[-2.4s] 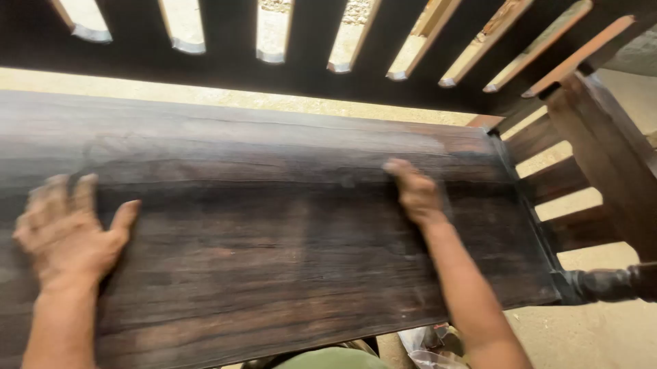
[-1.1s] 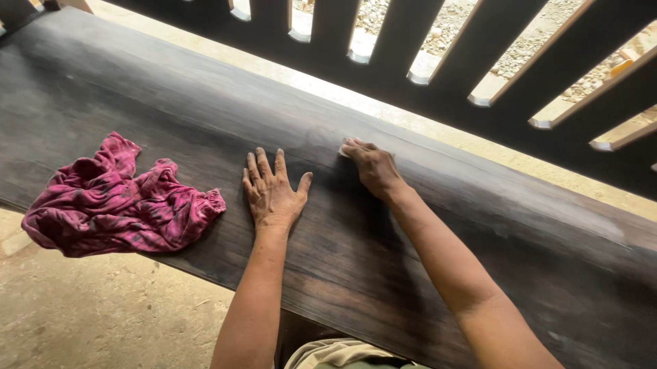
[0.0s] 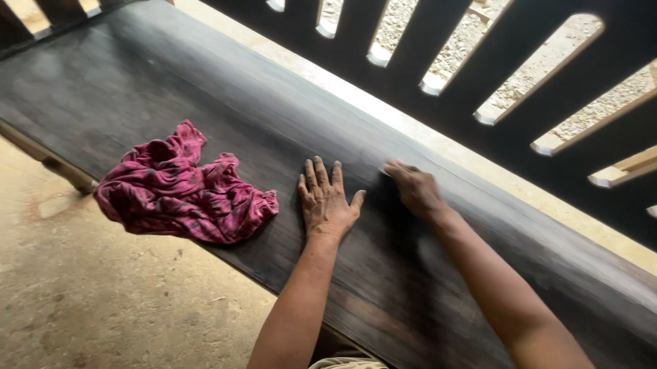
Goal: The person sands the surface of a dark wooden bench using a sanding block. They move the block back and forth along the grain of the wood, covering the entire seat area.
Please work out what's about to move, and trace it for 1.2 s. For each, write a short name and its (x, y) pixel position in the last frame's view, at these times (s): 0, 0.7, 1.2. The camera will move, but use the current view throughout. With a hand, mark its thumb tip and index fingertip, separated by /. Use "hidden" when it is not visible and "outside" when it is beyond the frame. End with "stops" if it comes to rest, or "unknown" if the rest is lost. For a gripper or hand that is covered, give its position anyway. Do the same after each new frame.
folded gray sandpaper: (391, 170) (375, 153) (397, 171)
right hand: (398, 173)/(387, 165) (379, 156)/(368, 148) (404, 174)/(391, 166)

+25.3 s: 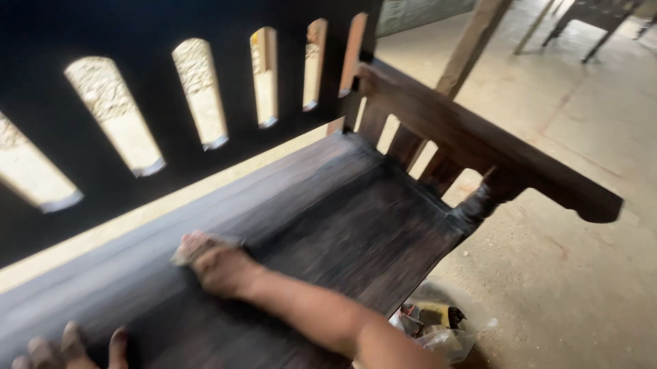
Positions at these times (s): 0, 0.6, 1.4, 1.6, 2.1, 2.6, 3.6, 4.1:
folded gray sandpaper: (205, 249) (267, 230) (244, 247) (295, 202) (251, 249) (151, 336) (271, 225) (268, 226)
left hand: (113, 338)/(63, 343) (108, 347)/(58, 341) (113, 350)/(63, 341) (115, 348)/(65, 339) (151, 354)/(106, 335) (125, 356)/(128, 314) (274, 239)/(277, 224) (276, 240)/(277, 229)
right hand: (207, 257)/(192, 242) (259, 226)/(254, 221) (241, 245)/(227, 234) (287, 198)/(285, 196) (257, 230)/(251, 231) (270, 298)/(262, 293) (416, 246)/(420, 239) (413, 250)/(422, 239)

